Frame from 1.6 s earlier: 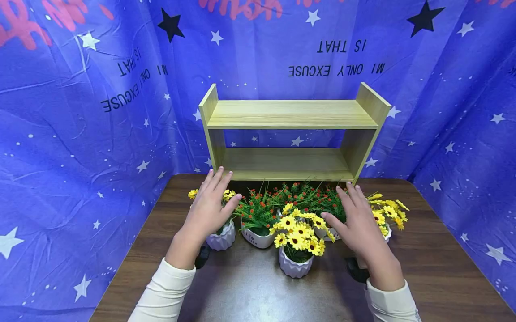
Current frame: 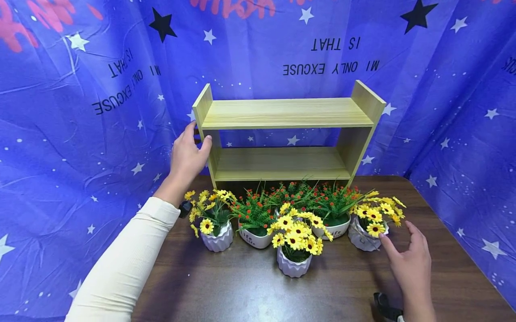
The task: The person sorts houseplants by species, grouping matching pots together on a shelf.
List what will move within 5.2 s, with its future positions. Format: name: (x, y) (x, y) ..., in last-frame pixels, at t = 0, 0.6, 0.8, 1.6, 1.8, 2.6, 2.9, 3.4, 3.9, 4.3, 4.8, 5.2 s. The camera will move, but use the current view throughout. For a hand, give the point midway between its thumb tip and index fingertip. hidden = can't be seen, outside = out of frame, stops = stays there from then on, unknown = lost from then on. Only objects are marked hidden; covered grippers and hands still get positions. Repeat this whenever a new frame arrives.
yellow daisies in white pot with twine bow: (373, 223) (373, 223) (373, 223) (371, 220) (371, 219) (370, 218) (371, 219) (377, 214) (382, 196) (380, 172) (384, 137) (377, 110)
right hand: (398, 230) (388, 236) (384, 236) (377, 228) (376, 228) (376, 228) (377, 227) (386, 222) (393, 203) (391, 176) (394, 142) (388, 117)

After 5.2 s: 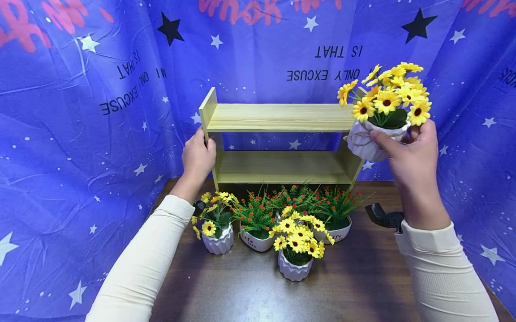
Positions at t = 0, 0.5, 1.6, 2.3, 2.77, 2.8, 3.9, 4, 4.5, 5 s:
yellow daisies in white pot with twine bow: (382, 116) (364, 101) (343, 90) stops
right hand: (391, 123) (374, 108) (350, 92) (356, 91) (362, 138) (361, 142) (339, 241) (336, 247) (314, 262) (304, 264)

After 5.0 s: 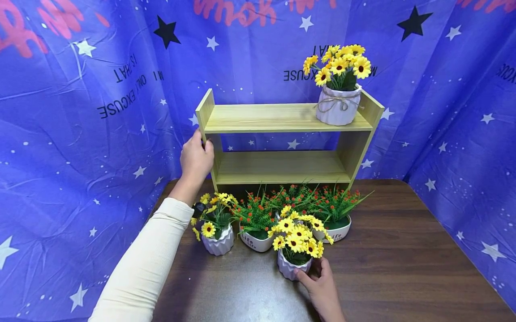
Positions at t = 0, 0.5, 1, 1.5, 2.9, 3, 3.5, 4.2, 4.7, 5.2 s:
yellow daisies in white ribbed pot: (296, 245) (294, 243) (293, 243) (294, 240) (297, 236) (296, 236) (296, 237) (305, 228) (313, 199) (321, 144)
right hand: (304, 263) (299, 260) (298, 259) (298, 255) (303, 248) (302, 248) (299, 249) (310, 239) (319, 210) (325, 155)

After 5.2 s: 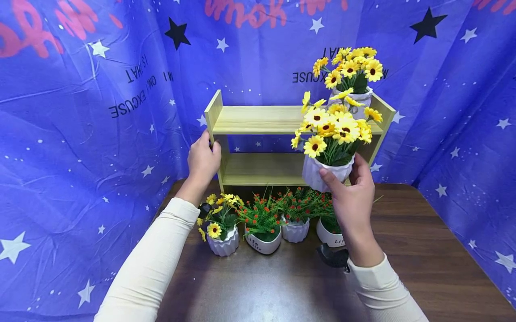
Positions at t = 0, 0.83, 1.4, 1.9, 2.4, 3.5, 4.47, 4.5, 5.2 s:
yellow daisies in white ribbed pot: (331, 148) (311, 99) (305, 92) (299, 88) stops
right hand: (334, 158) (314, 112) (308, 104) (302, 99) (303, 96) (290, 152) (233, 235) (232, 237) (221, 253)

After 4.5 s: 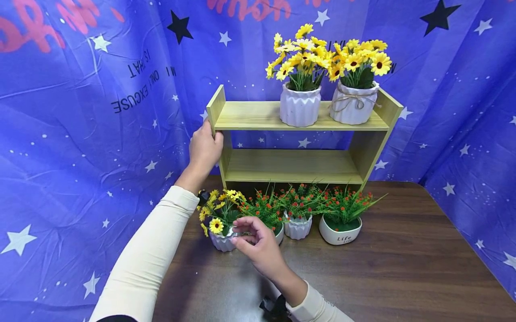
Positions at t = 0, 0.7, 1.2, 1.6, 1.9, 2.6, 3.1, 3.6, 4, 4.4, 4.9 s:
yellow daisies in white ribbed pot: (223, 221) (223, 221) (223, 221) (223, 221) (223, 220) (222, 221) (220, 224) (220, 223) (220, 229) (223, 234) (231, 227)
right hand: (233, 233) (223, 249) (233, 239) (231, 235) (229, 233) (227, 230) (226, 233) (224, 233) (226, 238) (230, 244) (240, 237)

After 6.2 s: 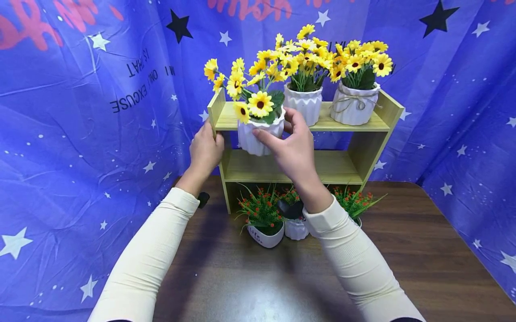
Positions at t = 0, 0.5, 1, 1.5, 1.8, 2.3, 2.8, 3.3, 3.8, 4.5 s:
yellow daisies in white ribbed pot: (256, 107) (252, 96) (248, 90) (245, 88) stops
right hand: (266, 120) (259, 106) (253, 104) (251, 97) (250, 95) (257, 106) (311, 171) (347, 217) (352, 229) (348, 226)

